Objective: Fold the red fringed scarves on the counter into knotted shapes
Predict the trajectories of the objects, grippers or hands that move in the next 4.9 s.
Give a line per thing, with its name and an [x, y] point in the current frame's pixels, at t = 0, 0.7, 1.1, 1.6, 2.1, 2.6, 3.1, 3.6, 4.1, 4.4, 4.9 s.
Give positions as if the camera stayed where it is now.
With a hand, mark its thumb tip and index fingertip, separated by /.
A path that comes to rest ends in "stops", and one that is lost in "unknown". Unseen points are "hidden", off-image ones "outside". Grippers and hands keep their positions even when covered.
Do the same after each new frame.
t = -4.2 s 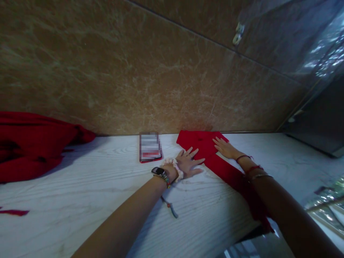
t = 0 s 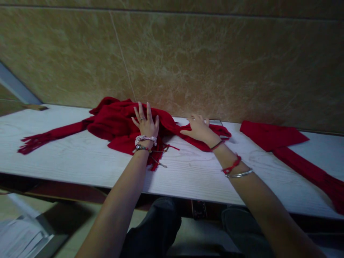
red fringed scarf: [196, 138] [212, 137] [223, 137] [223, 137] [223, 137] [223, 137] [223, 137] [224, 137] [226, 139] [230, 140] [227, 141]
heap of red fringed scarves: [123, 125] [123, 125] [123, 125] [125, 119] [126, 119] [121, 118] stops
left hand: [157, 118]/[147, 104] [151, 116]/[140, 104] [157, 138]/[148, 115] [136, 130]/[125, 113] [133, 125]/[124, 110] [175, 114]/[172, 101] [203, 131]/[205, 125] [209, 133]/[212, 130] [211, 132]/[212, 128] [220, 141]/[219, 132] [217, 135]/[216, 128]

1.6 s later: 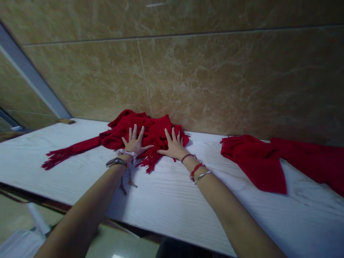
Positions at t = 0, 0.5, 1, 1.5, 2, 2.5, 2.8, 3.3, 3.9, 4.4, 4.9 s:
red fringed scarf: [255, 161] [255, 161] [255, 161] [256, 160] [258, 161] [263, 164] [269, 166] [267, 168] [264, 168] [283, 158] [258, 171]
left hand: [152, 145]/[143, 127] [150, 139]/[142, 125] [196, 131]/[193, 116] [228, 149]/[229, 142] [236, 154]/[239, 149] [239, 153]/[240, 147] [252, 165]/[250, 153] [248, 157]/[245, 148] [254, 165]/[248, 152] [241, 152]/[239, 145] [243, 152]/[238, 140]
right hand: [157, 153]/[166, 130] [169, 145]/[171, 129] [251, 152]/[249, 145] [251, 152]/[245, 152] [255, 154]/[248, 155] [265, 164]/[262, 167] [269, 179]/[275, 184] [271, 170]/[266, 175] [264, 167]/[261, 159] [319, 140]/[304, 139] [261, 161]/[255, 159]

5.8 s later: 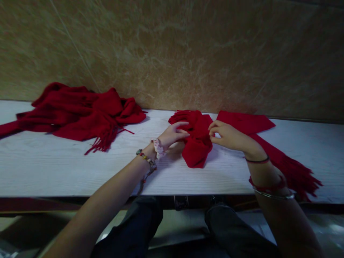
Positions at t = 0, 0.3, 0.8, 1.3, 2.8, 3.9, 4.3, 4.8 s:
red fringed scarf: [195, 136] [194, 137] [203, 124] [193, 129] [207, 114] [182, 122] [176, 125] [176, 124]
left hand: [189, 136]/[190, 125] [191, 134]/[191, 122] [166, 117]/[162, 109] [181, 128]/[183, 113] [154, 115]/[150, 95] [163, 121]/[170, 113] [188, 144]/[194, 128] [185, 144]/[193, 130]
right hand: [209, 136]/[209, 139] [201, 131]/[201, 132] [245, 108]/[243, 111] [217, 128]/[217, 123] [263, 101]/[260, 103] [213, 125]/[208, 124] [201, 142]/[197, 143] [196, 157]/[195, 151]

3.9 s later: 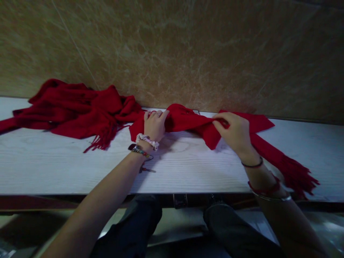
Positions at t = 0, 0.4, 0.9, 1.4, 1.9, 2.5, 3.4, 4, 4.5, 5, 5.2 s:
red fringed scarf: [182, 121] [176, 124] [176, 123] [176, 122] [179, 125] [181, 124] [183, 125] [184, 124] [193, 120] [184, 122] [188, 123]
left hand: [163, 120]/[170, 112] [188, 143]/[194, 127] [185, 143]/[193, 129] [185, 138]/[192, 126] [182, 130]/[187, 120] [178, 123]/[182, 115] [185, 136]/[190, 131] [177, 123]/[180, 119] [174, 120]/[179, 115] [168, 120]/[171, 115] [164, 115]/[168, 110]
right hand: [213, 125]/[208, 123] [201, 142]/[197, 142] [196, 156]/[195, 150] [201, 131]/[200, 133] [198, 134]/[196, 137] [209, 121]/[206, 123] [216, 120]/[216, 121] [223, 119]/[224, 121] [244, 105]/[243, 107] [227, 119]/[227, 121] [238, 114]/[237, 116]

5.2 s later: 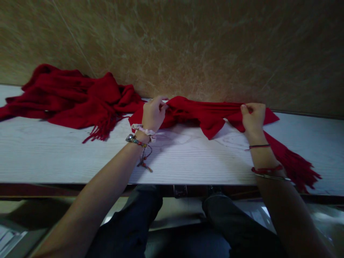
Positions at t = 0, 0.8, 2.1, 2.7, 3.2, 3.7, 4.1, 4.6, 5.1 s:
red fringed scarf: [189, 115] [183, 115] [182, 118] [184, 116] [184, 119] [188, 126] [190, 130] [189, 130] [183, 130]
left hand: [164, 106]/[168, 100] [151, 107]/[159, 100] [188, 118]/[191, 110] [169, 97]/[172, 96] [169, 96]/[171, 97] [173, 101]/[174, 98] [191, 123]/[193, 117] [185, 113]/[186, 116] [173, 101]/[171, 102]
right hand: [243, 106]/[241, 108] [226, 114]/[228, 117] [204, 118]/[203, 118] [223, 107]/[216, 105] [218, 114]/[215, 116] [219, 113]/[217, 114] [208, 117]/[204, 118] [217, 117]/[214, 118] [217, 114]/[215, 115]

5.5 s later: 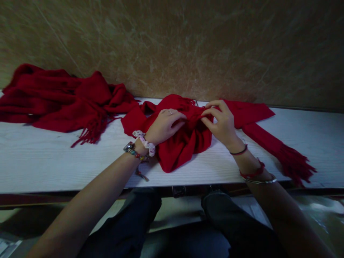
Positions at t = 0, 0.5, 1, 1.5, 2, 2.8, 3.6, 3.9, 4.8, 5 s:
left hand: [184, 123]/[187, 118] [185, 122]/[185, 123] [180, 119]/[180, 119] [178, 126]/[181, 123] [170, 124]/[179, 117] [176, 123]/[174, 124] [178, 127]/[177, 122] [169, 116]/[169, 118] [163, 115]/[163, 114] [160, 117]/[168, 111]
right hand: [202, 117]/[200, 118] [203, 117]/[201, 119] [194, 127]/[199, 123] [204, 119]/[206, 119] [203, 126]/[207, 127] [204, 126]/[205, 125] [207, 119]/[205, 121] [215, 113]/[213, 115] [213, 119]/[217, 113] [221, 113]/[223, 105]

